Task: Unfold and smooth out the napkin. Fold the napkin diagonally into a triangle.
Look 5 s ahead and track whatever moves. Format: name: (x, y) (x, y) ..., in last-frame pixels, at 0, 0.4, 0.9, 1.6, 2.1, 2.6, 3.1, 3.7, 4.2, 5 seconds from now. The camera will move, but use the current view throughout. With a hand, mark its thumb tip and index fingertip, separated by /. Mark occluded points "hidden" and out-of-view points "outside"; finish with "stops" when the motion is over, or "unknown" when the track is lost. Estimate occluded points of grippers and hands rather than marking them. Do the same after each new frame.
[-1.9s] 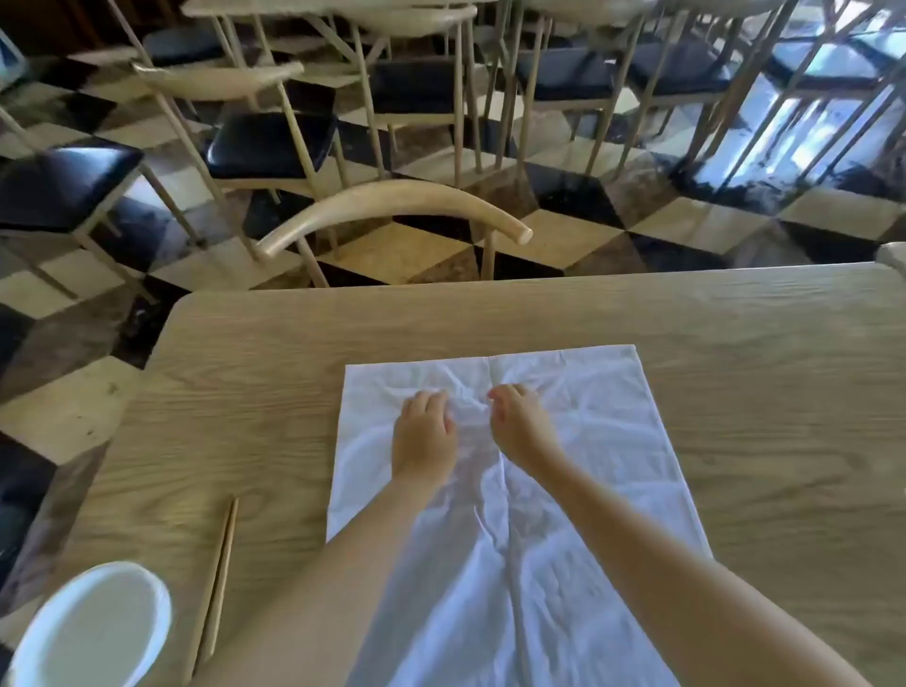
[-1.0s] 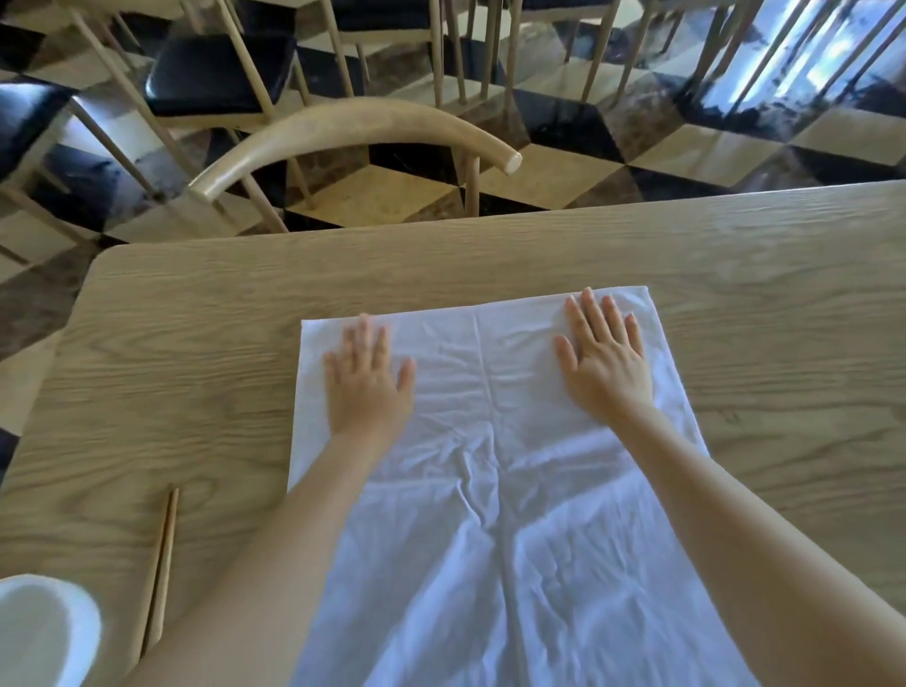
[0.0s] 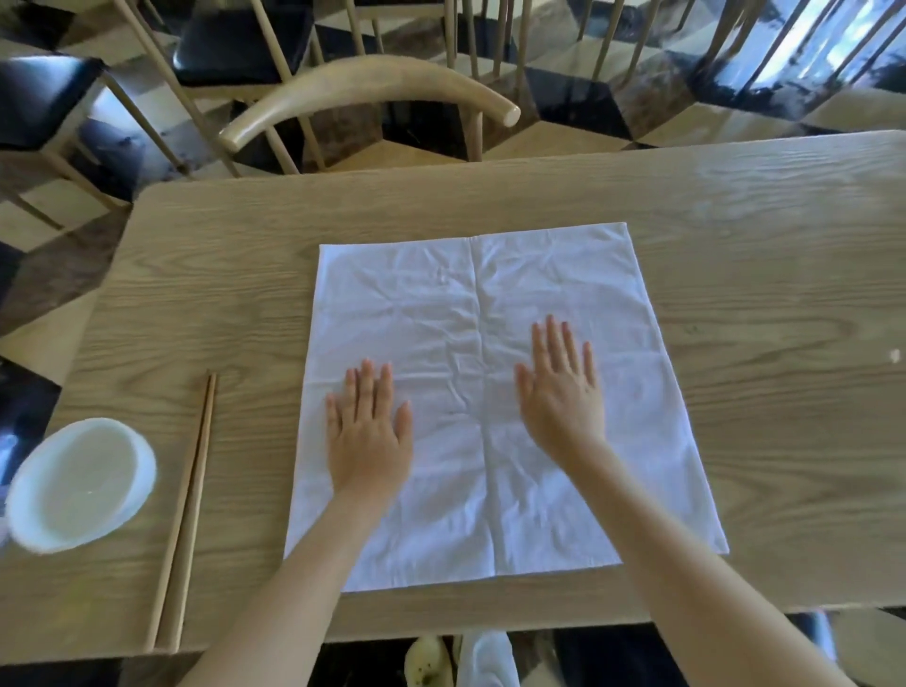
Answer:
white cloth napkin: (486, 390) (485, 402) (480, 411) (491, 417) (430, 395) (413, 351) (410, 334) (414, 333) (419, 341) (414, 333)
left hand: (403, 403)/(379, 367) (371, 483)/(341, 436) (340, 517)/(303, 465) (558, 575)/(523, 477) (493, 367)/(492, 392) (342, 280)/(347, 282) (319, 262)/(323, 269) (315, 258)/(312, 253) (391, 326)/(371, 298) (417, 410)/(402, 368)
right hand: (525, 363)/(544, 323) (516, 436)/(541, 391) (635, 491)/(667, 439) (707, 505)/(693, 501) (524, 303)/(538, 314) (354, 241)/(367, 247) (321, 252)/(337, 259) (347, 243)/(351, 241) (416, 297)/(418, 258) (486, 259)/(493, 223)

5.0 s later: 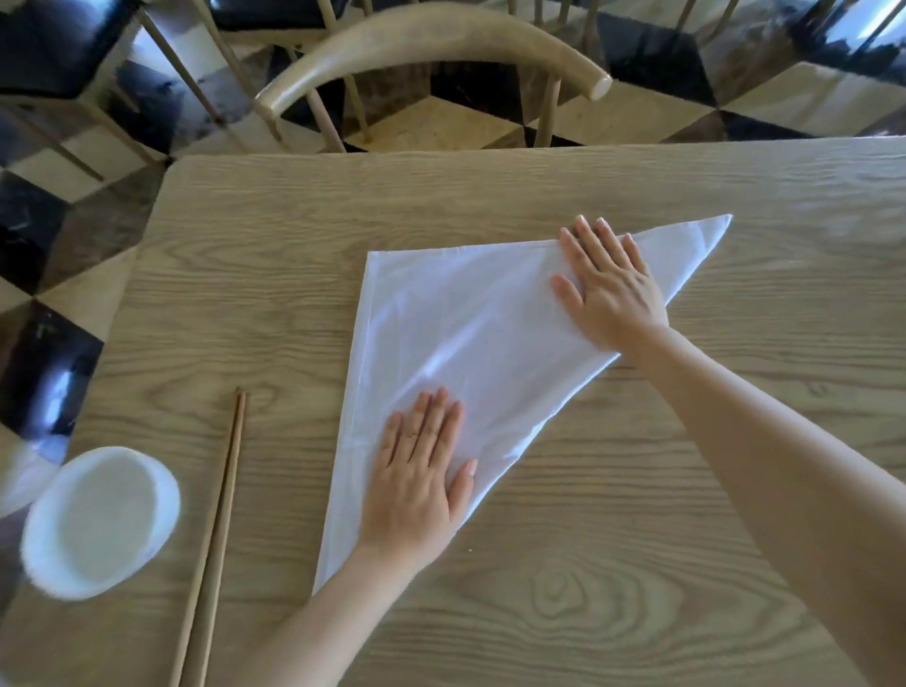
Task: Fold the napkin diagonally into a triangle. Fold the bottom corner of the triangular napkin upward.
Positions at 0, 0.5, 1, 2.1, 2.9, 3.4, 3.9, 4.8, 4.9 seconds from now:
white cloth napkin: (467, 361) (465, 357) (460, 356) (459, 379) (454, 378) (458, 368) (470, 346) (495, 322) (496, 323)
left hand: (467, 459)/(452, 404) (416, 534)/(394, 475) (419, 539)/(402, 478) (389, 289)/(368, 245) (373, 272)/(357, 257) (378, 593)/(404, 544) (285, 381)/(285, 385) (373, 271)/(362, 272) (367, 270)/(355, 262)
right hand: (559, 276)/(570, 229) (430, 442)/(421, 386) (548, 384)/(560, 331) (496, 481)/(501, 405) (523, 459)/(509, 459) (512, 473)/(508, 453) (506, 430)/(508, 430) (526, 402)/(530, 409) (527, 404)/(531, 406)

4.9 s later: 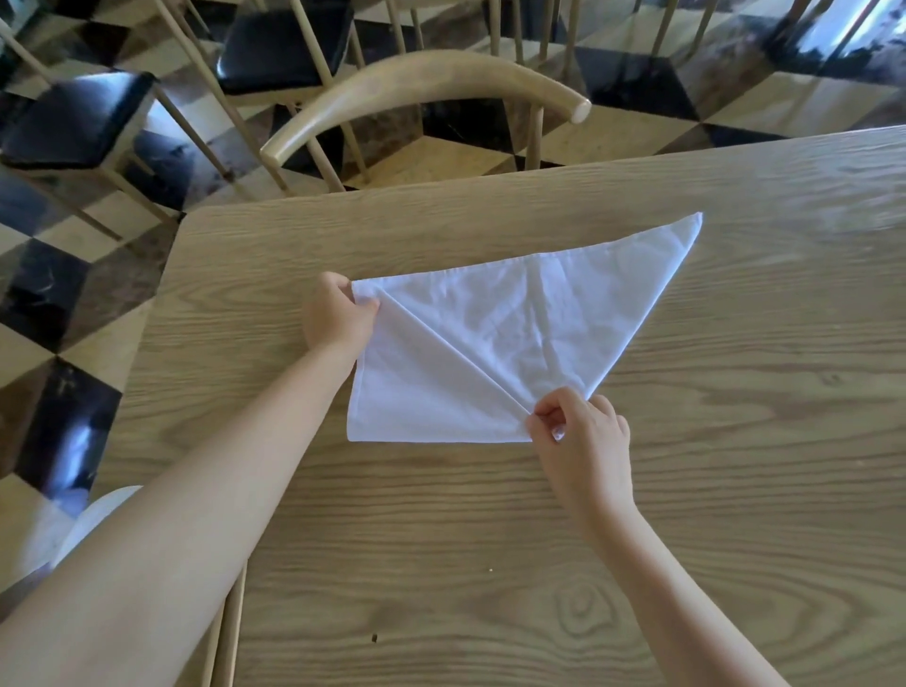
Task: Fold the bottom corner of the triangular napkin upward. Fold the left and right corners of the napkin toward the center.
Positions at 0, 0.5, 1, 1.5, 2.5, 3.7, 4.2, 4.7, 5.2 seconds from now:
white cloth napkin: (500, 337) (503, 338) (498, 340) (500, 341) (497, 346) (553, 437) (557, 431) (555, 428) (554, 424)
left hand: (373, 296)/(360, 290) (436, 345)/(416, 299) (438, 357)/(441, 316) (423, 355)/(402, 304) (393, 447)/(421, 424) (413, 500)/(414, 474) (411, 455)/(413, 468) (491, 505)/(510, 461) (498, 505)/(469, 432)
right hand: (537, 414)/(541, 415) (537, 423)/(550, 431) (515, 399)/(505, 367) (475, 411)/(506, 359) (491, 471)/(471, 429) (656, 480)/(645, 451) (661, 454)/(660, 456) (543, 502)/(548, 454) (616, 470)/(669, 420)

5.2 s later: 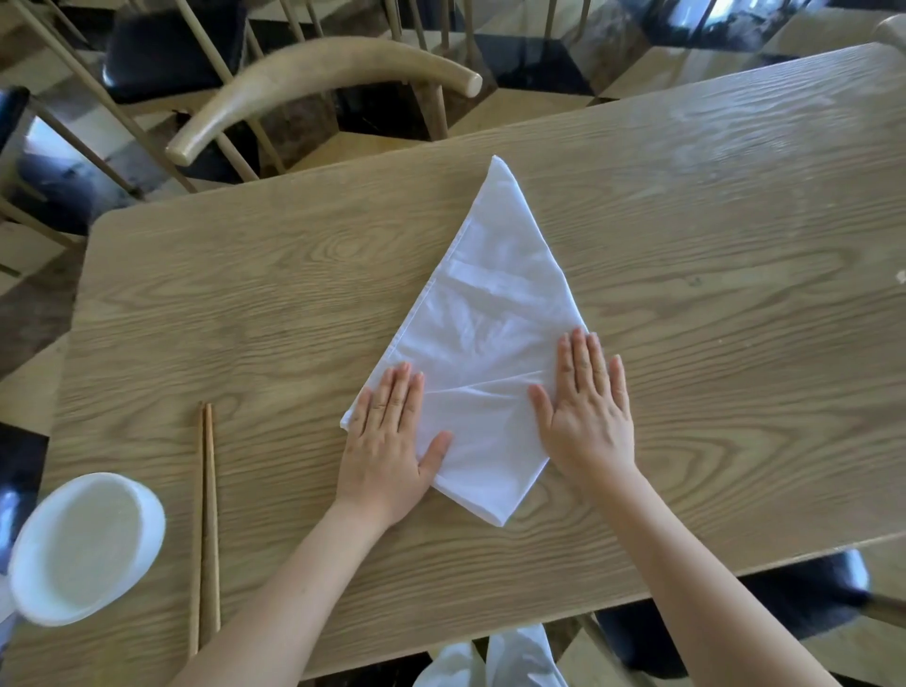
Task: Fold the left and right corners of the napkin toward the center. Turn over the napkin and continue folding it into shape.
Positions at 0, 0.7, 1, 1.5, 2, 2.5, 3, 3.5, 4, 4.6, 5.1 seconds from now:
white cloth napkin: (481, 354) (480, 354) (478, 353) (481, 360) (478, 356) (465, 392) stops
left hand: (443, 431)/(410, 376) (500, 407)/(498, 362) (501, 407)/(496, 364) (533, 295)/(566, 279) (507, 217)/(495, 215) (341, 392)/(379, 363) (369, 405)/(374, 372) (361, 409)/(365, 391) (440, 392)/(413, 341) (422, 391)/(411, 356) (381, 395)/(378, 399)
right hand: (537, 383)/(574, 335) (520, 354)/(520, 310) (548, 294)/(555, 252) (596, 369)/(592, 353) (599, 351)/(595, 347) (595, 354)/(593, 347) (596, 355)/(588, 350) (609, 353)/(599, 352) (483, 375)/(495, 328) (606, 358)/(600, 349) (609, 365)/(600, 361)

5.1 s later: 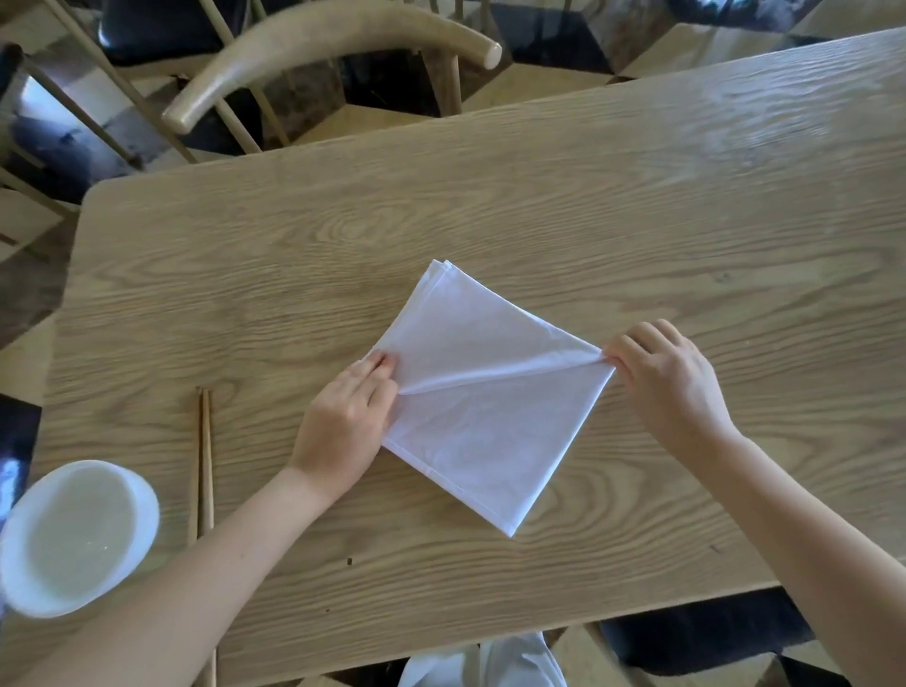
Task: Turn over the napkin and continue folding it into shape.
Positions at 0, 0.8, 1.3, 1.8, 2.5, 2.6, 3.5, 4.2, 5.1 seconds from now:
white cloth napkin: (476, 388) (474, 391) (473, 390) (475, 390) (476, 390) (478, 389) (461, 378) (535, 375) (489, 352)
left hand: (387, 387)/(384, 390) (469, 341)/(463, 286) (436, 391)/(439, 355) (417, 421)/(417, 382) (389, 405)/(387, 365) (381, 406)/(380, 361) (547, 354)/(534, 312) (491, 302)/(526, 312) (408, 347)/(410, 324)
right hand: (627, 363)/(620, 359) (570, 388)/(577, 335) (564, 392)/(562, 333) (490, 413)/(486, 355) (499, 410)/(507, 351) (544, 399)/(560, 342) (579, 310)/(561, 309) (621, 321)/(608, 334) (558, 310)/(548, 283)

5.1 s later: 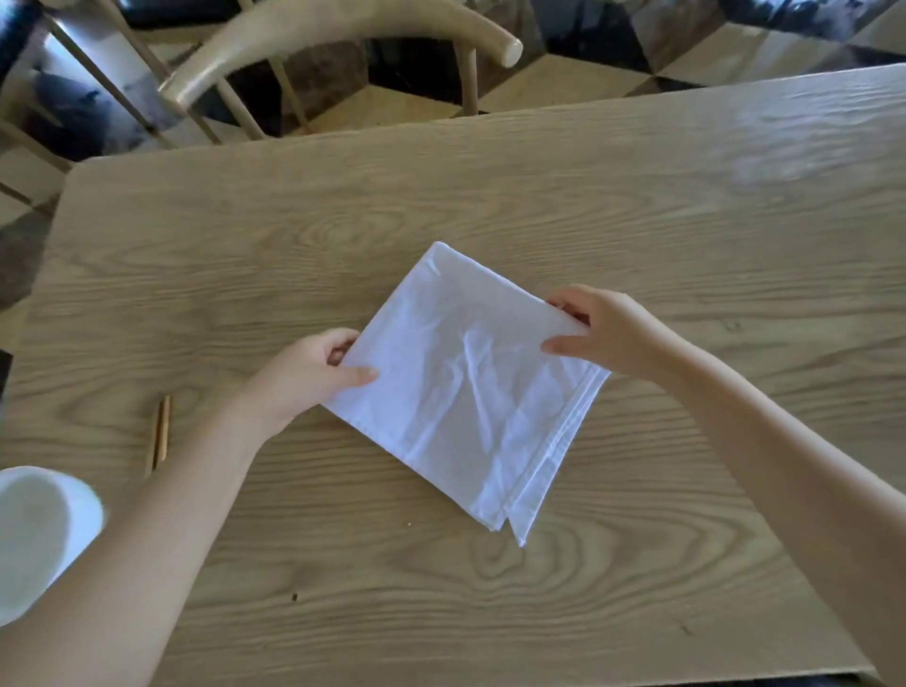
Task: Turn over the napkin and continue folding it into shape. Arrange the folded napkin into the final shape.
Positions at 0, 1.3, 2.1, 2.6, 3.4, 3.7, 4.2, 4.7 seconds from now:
white cloth napkin: (467, 385) (487, 430) (487, 429) (467, 436) (483, 450) (461, 440) (453, 456) (452, 444)
left hand: (379, 372)/(386, 347) (311, 413)/(354, 395) (460, 454)/(466, 394) (454, 409)/(460, 402) (464, 440)/(480, 403) (438, 418)/(438, 410) (402, 507)/(406, 434) (354, 488)/(400, 448)
right hand: (546, 347)/(539, 316) (629, 381)/(593, 377) (541, 436)/(563, 425) (543, 438)/(574, 407) (505, 428)/(496, 424) (523, 456)/(525, 425) (524, 501)/(530, 456) (564, 477)/(556, 471)

